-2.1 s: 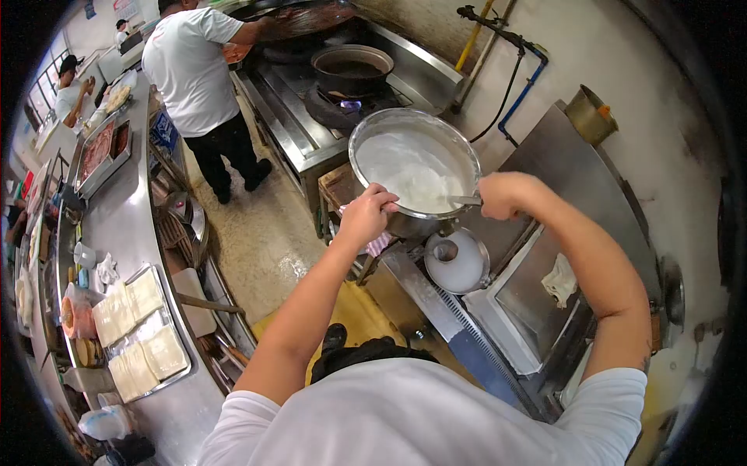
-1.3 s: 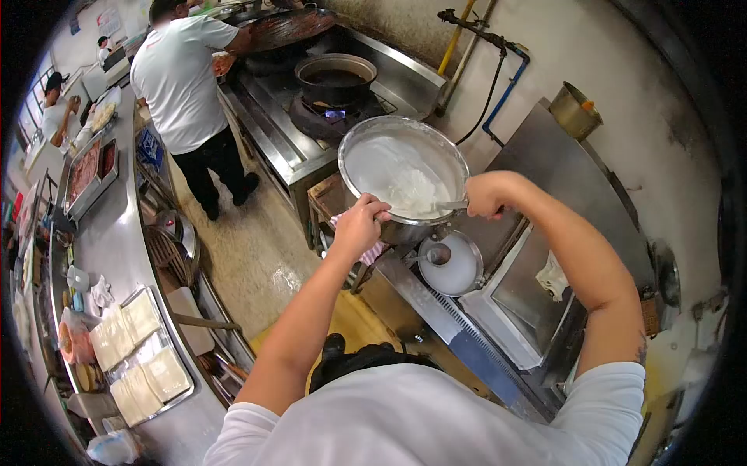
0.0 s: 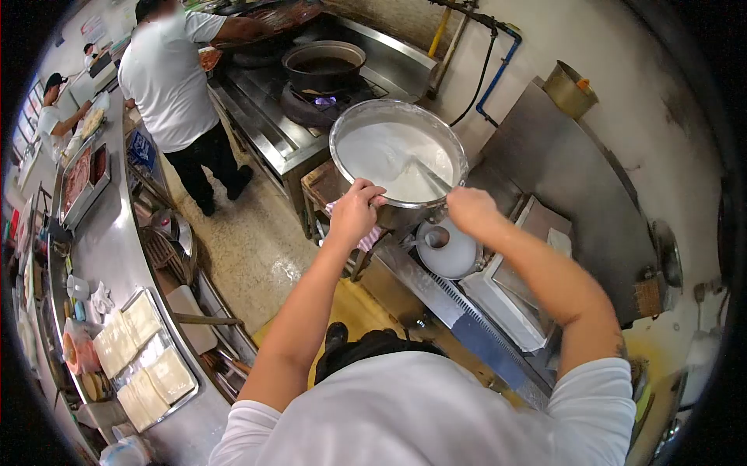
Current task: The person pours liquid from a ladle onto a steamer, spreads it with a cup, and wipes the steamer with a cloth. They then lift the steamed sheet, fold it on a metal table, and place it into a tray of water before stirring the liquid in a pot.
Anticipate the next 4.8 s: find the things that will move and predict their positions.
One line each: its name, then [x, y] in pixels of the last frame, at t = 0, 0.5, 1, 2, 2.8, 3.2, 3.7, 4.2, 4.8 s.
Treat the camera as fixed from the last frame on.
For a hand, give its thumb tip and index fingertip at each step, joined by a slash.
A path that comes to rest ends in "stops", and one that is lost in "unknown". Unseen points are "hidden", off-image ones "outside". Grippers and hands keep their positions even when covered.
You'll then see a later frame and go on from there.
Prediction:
long metal ladle: [432, 178] [418, 197] [420, 178] [421, 177] [398, 190] [441, 185] [410, 194] [427, 176] [430, 168]
right hand: [460, 210]/[461, 208] [440, 200]/[451, 206] [461, 219]/[465, 235] [467, 226]/[472, 221] [426, 214]/[427, 211] [472, 202]/[472, 203] [438, 202]/[449, 214] [462, 229]/[458, 241] [450, 235]/[458, 224]

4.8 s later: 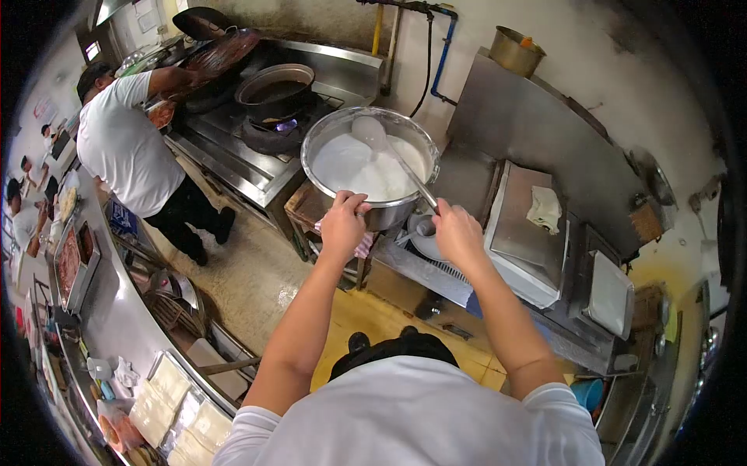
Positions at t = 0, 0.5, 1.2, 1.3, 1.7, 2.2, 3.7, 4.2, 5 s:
long metal ladle: [403, 163] [415, 186] [373, 194] stops
steel steamer lid: [528, 225] [528, 225] [528, 225] [528, 225] [528, 225] [604, 207] outside outside outside
crumpled off-white rag: [544, 209] [544, 209] [544, 209] [544, 209] [543, 207] [561, 200] outside outside outside
left hand: [364, 207]/[364, 199] [369, 207]/[366, 195] [523, 281]/[522, 275] [526, 283]/[525, 276] [512, 289]/[509, 283] [487, 308]/[484, 301] outside outside outside
right hand: [438, 219]/[442, 207] [434, 202]/[437, 176] [562, 234]/[564, 230] [564, 216]/[568, 217] [551, 205]/[552, 207] [567, 203]/[570, 206] outside outside outside

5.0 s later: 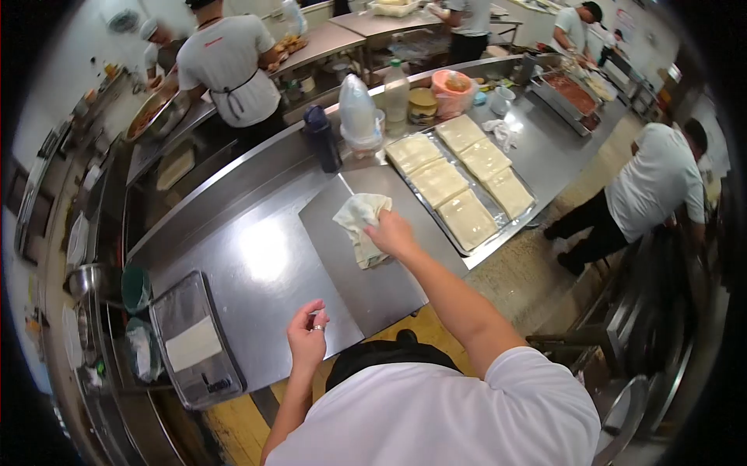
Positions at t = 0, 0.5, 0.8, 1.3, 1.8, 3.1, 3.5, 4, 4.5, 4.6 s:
steel steamer lid: [377, 248] [368, 269] stops
left hand: [322, 313]/[320, 302] [379, 333]/[384, 329] [416, 406]/[422, 404] outside outside outside outside outside outside outside
right hand: [369, 228]/[382, 220] [416, 346]/[428, 341] [419, 424]/[432, 423] outside outside outside outside outside outside outside

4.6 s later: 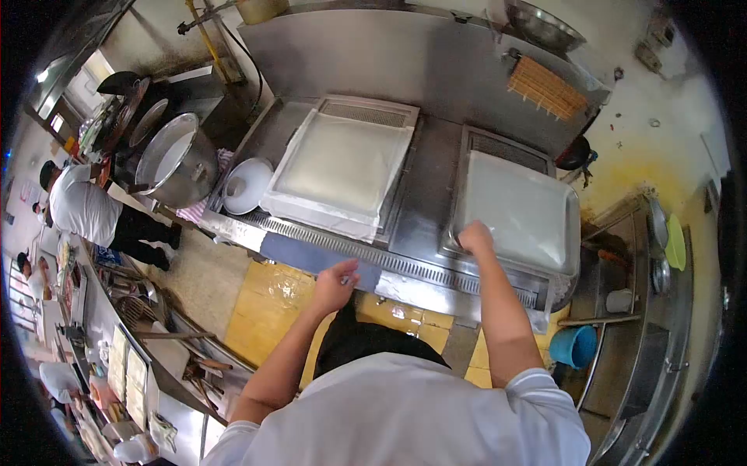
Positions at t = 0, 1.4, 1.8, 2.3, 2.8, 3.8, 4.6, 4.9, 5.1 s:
white steaming cloth: [341, 167] [343, 167] [308, 159] [199, 273] [164, 455] outside outside outside outside
steamed rice sheet: [342, 162] [337, 173] [304, 161] [198, 279] [165, 460] outside outside outside outside
left hand: [357, 274]/[353, 261] [300, 103]/[300, 101] [221, 128]/[219, 129] [121, 340]/[120, 342] unknown
right hand: [463, 233]/[468, 231] [416, 120]/[416, 120] [397, 104]/[398, 103] [190, 168]/[192, 166] [71, 404]/[68, 401] outside outside outside outside

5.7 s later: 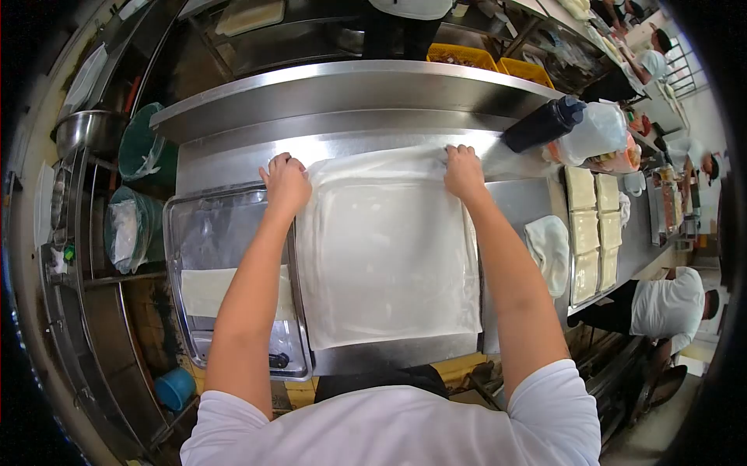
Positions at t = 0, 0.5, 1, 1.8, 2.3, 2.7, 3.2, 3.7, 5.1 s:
white steaming cloth: [391, 248] [390, 272] [391, 273] [398, 299] [403, 305] [403, 305] [403, 305] [403, 305] hidden
left hand: [303, 175]/[299, 169] [296, 256]/[300, 244] [312, 252]/[316, 246] [337, 371]/[336, 360] [422, 387]/[428, 376] [406, 424]/[416, 419] outside outside outside
right hand: [451, 164]/[449, 152] [473, 243]/[471, 240] [441, 217]/[457, 193] [469, 345]/[469, 331] [463, 387]/[473, 372] [424, 425]/[438, 417] outside outside outside

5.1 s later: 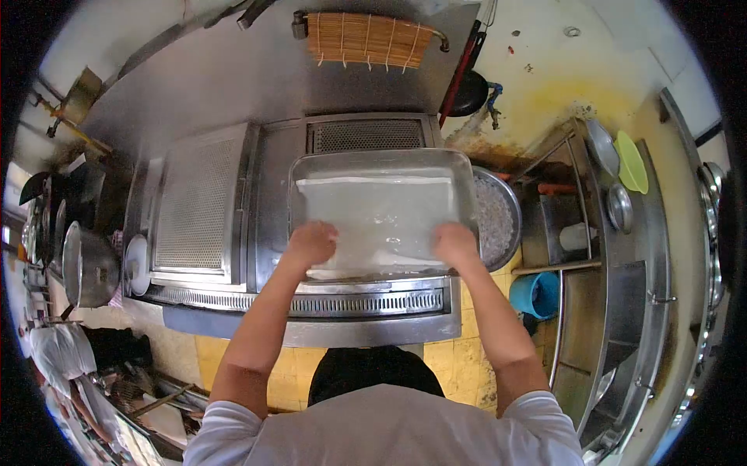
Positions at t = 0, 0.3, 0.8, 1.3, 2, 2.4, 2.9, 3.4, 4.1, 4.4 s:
white steaming cloth: [379, 221] [380, 226] [382, 227] [351, 226] [65, 293] [60, 290] [55, 292] [174, 274] [185, 228] [186, 218]
left hand: [328, 242]/[329, 238] [337, 183]/[338, 179] [306, 197]/[308, 192] [141, 168]/[159, 168] unknown
right hand: [442, 241]/[442, 236] [424, 185]/[420, 175] [464, 185]/[461, 183] [573, 116]/[561, 122] [31, 244]/[53, 223] [41, 266]/[51, 257] [44, 279]/[53, 275] [214, 249]/[221, 250] [239, 174]/[245, 173] [234, 158]/[242, 155]

